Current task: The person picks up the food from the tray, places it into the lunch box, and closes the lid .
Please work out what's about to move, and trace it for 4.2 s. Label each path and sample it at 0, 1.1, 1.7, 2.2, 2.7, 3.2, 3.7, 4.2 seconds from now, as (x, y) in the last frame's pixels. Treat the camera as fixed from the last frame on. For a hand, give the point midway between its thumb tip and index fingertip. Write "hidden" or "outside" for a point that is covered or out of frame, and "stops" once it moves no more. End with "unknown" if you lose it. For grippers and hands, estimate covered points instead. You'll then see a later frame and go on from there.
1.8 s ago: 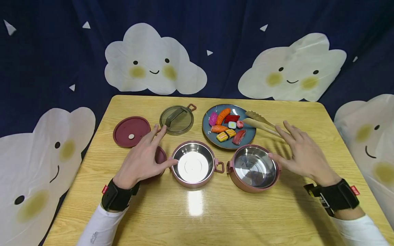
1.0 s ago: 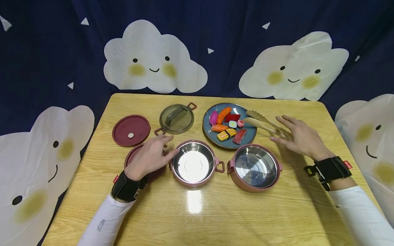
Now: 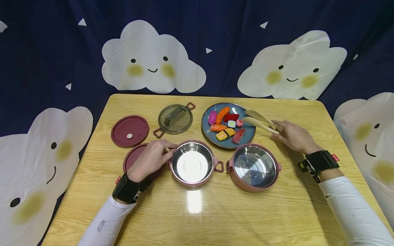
cream tongs: (280, 131) (286, 125) (292, 120) (289, 118) (282, 111) (276, 109) stops
right hand: (273, 129) (281, 125) (283, 121) (281, 121) (273, 117) (268, 118) stops

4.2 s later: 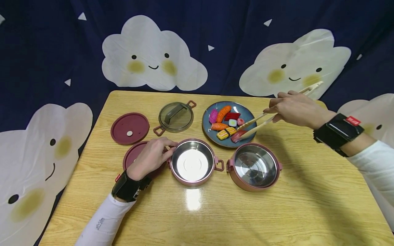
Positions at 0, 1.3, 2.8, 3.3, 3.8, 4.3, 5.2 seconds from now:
cream tongs: (278, 109) (282, 114) (273, 112) (259, 119) (240, 125) (227, 129) (219, 131)
red tuna nigiri sushi: (238, 135) (239, 136) (226, 135) (212, 145) (200, 152) (192, 156) (186, 157)
right hand: (270, 119) (272, 121) (266, 118) (251, 126) (232, 133) (221, 138) (212, 140)

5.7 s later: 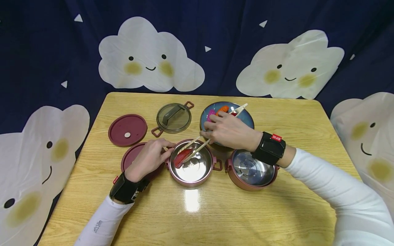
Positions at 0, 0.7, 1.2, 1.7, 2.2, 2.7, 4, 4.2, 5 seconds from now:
cream tongs: (214, 131) (219, 129) (240, 120) (253, 115) (260, 113) (264, 114) (270, 116) stops
right hand: (207, 140) (214, 136) (230, 128) (243, 121) (251, 119) (257, 120) (261, 122) stops

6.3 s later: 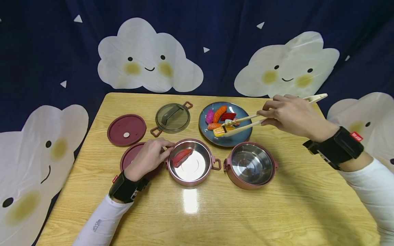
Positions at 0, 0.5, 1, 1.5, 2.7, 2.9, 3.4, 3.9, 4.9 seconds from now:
cream tongs: (273, 114) (271, 117) (253, 125) (236, 132) (224, 138) (224, 138) (226, 136) (236, 131) (256, 114)
yellow egg nigiri sushi: (224, 130) (217, 135) (205, 145) (194, 157) (190, 162) stops
right hand: (262, 120) (259, 123) (245, 130) (228, 139) (220, 145) (220, 145) (221, 144) (228, 139) (247, 120)

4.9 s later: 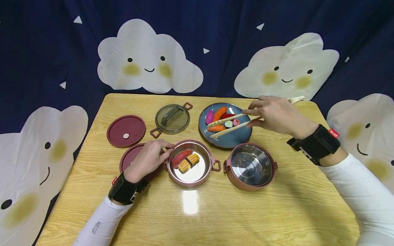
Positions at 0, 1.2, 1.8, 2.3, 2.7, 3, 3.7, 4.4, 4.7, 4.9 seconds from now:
cream tongs: (256, 115) (257, 115) (256, 115) (257, 115) (260, 115) (262, 114) (263, 119) (254, 131) (245, 138) (243, 140)
orange salmon nigiri sushi: (216, 128) (216, 128) (216, 128) (217, 128) (218, 129) (218, 129) (214, 135) (206, 152) (202, 159) (200, 161)
right hand: (247, 121) (248, 120) (247, 120) (249, 120) (251, 120) (253, 120) (252, 125) (242, 138) (237, 144) (234, 147)

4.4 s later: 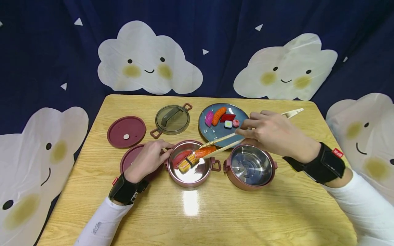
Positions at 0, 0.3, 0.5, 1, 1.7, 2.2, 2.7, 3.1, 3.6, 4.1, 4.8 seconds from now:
cream tongs: (252, 131) (244, 138) (242, 140) (235, 147) (227, 151) (228, 149) (229, 148) (239, 143) (254, 133) (267, 121) (271, 114)
orange salmon nigiri sushi: (206, 152) (201, 159) (200, 161) (196, 169) (192, 174) stops
right hand: (241, 138) (236, 144) (233, 147) (227, 155) (221, 158) (221, 156) (222, 156) (231, 151) (243, 140) (256, 126) (262, 119)

